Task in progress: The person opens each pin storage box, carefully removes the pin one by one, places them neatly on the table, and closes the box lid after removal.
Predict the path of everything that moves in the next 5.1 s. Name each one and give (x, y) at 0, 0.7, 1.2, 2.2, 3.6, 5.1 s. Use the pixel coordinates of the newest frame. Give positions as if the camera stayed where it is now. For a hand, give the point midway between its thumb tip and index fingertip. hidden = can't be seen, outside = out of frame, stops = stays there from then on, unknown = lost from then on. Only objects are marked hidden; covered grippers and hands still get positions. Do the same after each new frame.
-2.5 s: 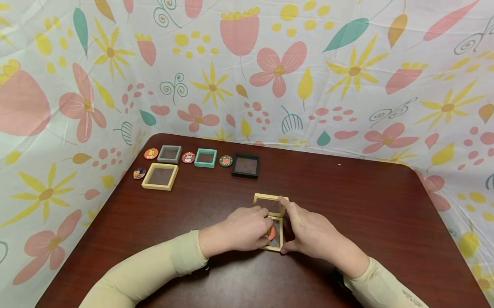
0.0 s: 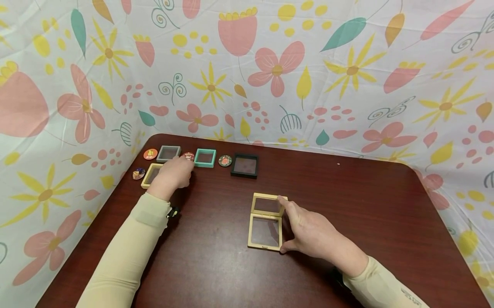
left hand: (198, 175) (196, 174) (196, 173) (240, 170) (269, 200) (263, 231)
right hand: (288, 224) (288, 223) (288, 223) (287, 224) (288, 223) (285, 234)

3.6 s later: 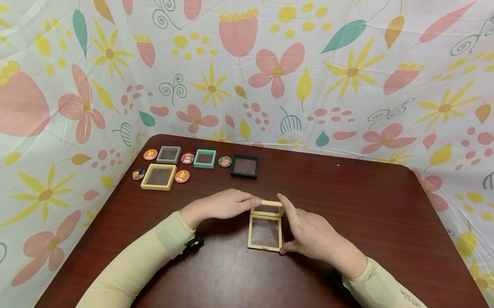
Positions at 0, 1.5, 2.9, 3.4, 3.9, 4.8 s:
left hand: (269, 201) (263, 232) (262, 237) (262, 238) (263, 238) (270, 232)
right hand: (288, 224) (285, 235) (281, 235) stops

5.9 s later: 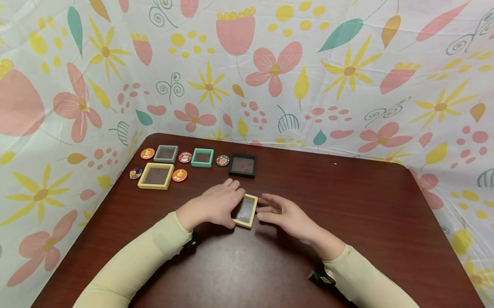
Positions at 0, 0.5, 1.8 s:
yellow-framed clear pin storage box: (244, 210) (222, 192) (202, 181)
left hand: (247, 211) (226, 192) (208, 181)
right hand: (268, 204) (245, 189) (232, 186)

